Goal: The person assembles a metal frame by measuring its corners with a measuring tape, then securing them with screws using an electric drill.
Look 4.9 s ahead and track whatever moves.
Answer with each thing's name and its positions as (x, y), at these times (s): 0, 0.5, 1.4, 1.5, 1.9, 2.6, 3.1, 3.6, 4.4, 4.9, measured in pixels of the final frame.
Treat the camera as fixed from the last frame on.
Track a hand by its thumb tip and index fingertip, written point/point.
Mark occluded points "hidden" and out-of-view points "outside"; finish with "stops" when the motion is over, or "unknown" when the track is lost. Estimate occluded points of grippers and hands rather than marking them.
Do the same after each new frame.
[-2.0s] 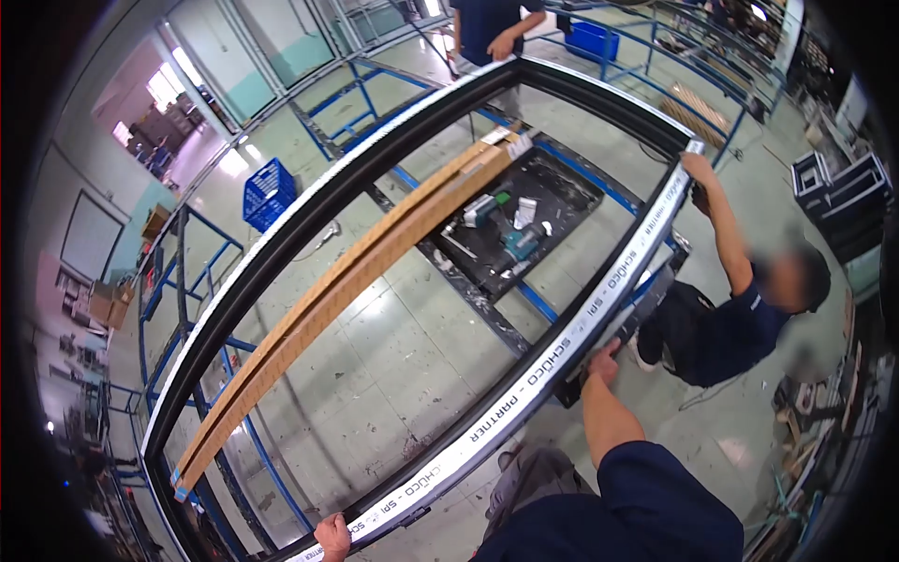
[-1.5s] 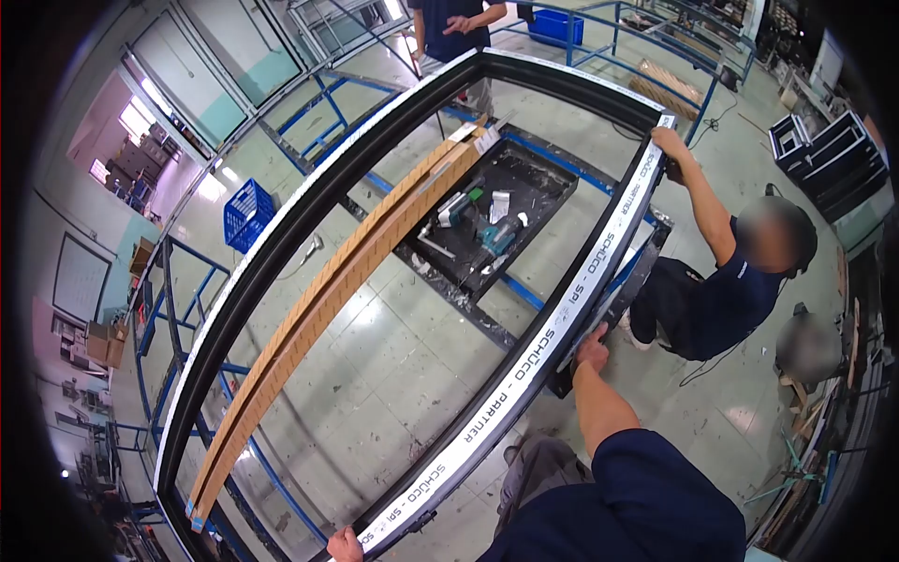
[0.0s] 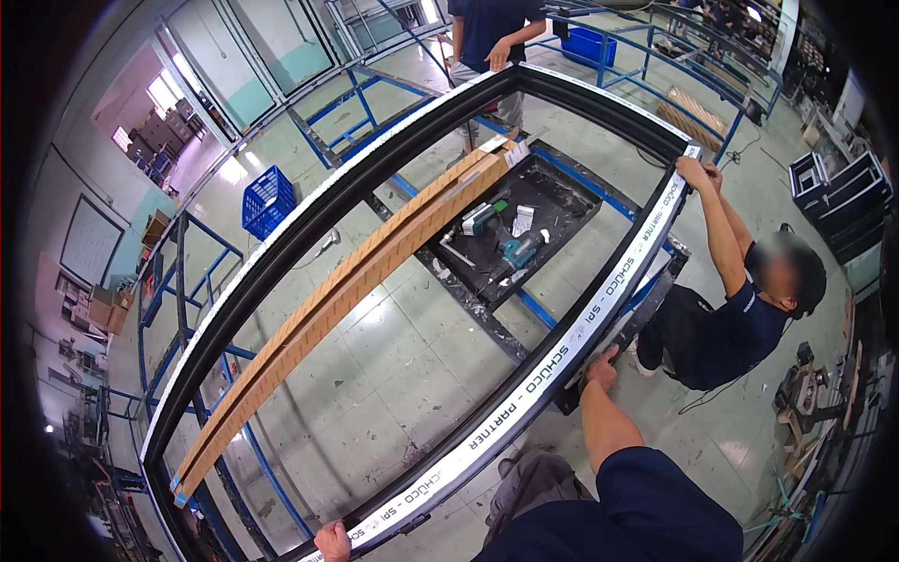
large black metal frame with white Schüco tape: (492, 427) (492, 424) (491, 425) (492, 424) (493, 423) (473, 448) (427, 479) (370, 527) outside outside
left hand: (342, 521)/(337, 518) (342, 522)/(338, 522) (341, 523)/(338, 525) (341, 523)/(338, 525) (342, 522)/(338, 523) (337, 527)/(342, 530) (335, 528)/(340, 529) (326, 530)/(320, 524) outside outside
right hand: (618, 344)/(600, 368) (617, 346)/(603, 370) (618, 345)/(603, 368) (619, 344)/(603, 368) (617, 345)/(599, 367) (617, 342)/(599, 369) (604, 338)/(620, 355) (387, 488)/(402, 472) outside outside

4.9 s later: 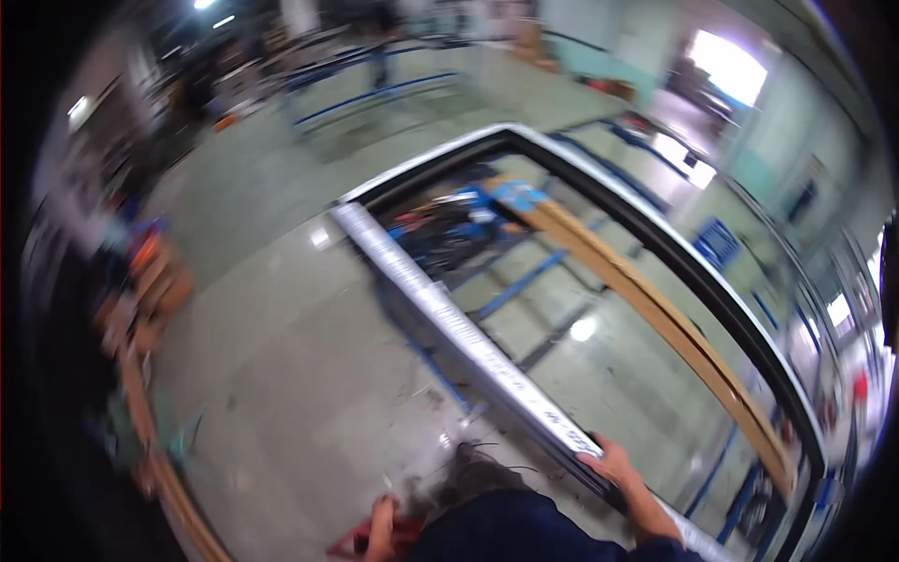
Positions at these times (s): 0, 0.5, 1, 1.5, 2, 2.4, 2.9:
large black metal frame with white Schüco tape: (618, 478) (619, 468) (568, 432) (521, 396) (492, 344) (423, 251) (371, 189)
left hand: (400, 500)/(399, 501) (386, 477)/(385, 470) (322, 408)/(327, 415) (271, 385)/(277, 392) (295, 300)/(293, 303) (285, 262)/(283, 265) (266, 227)/(266, 231)
right hand: (575, 457)/(591, 434) (501, 393)/(525, 364) (431, 332)/(454, 298) (416, 321)/(446, 289) (400, 308)/(460, 293) (353, 234)/(394, 226) (351, 189)/(369, 199)

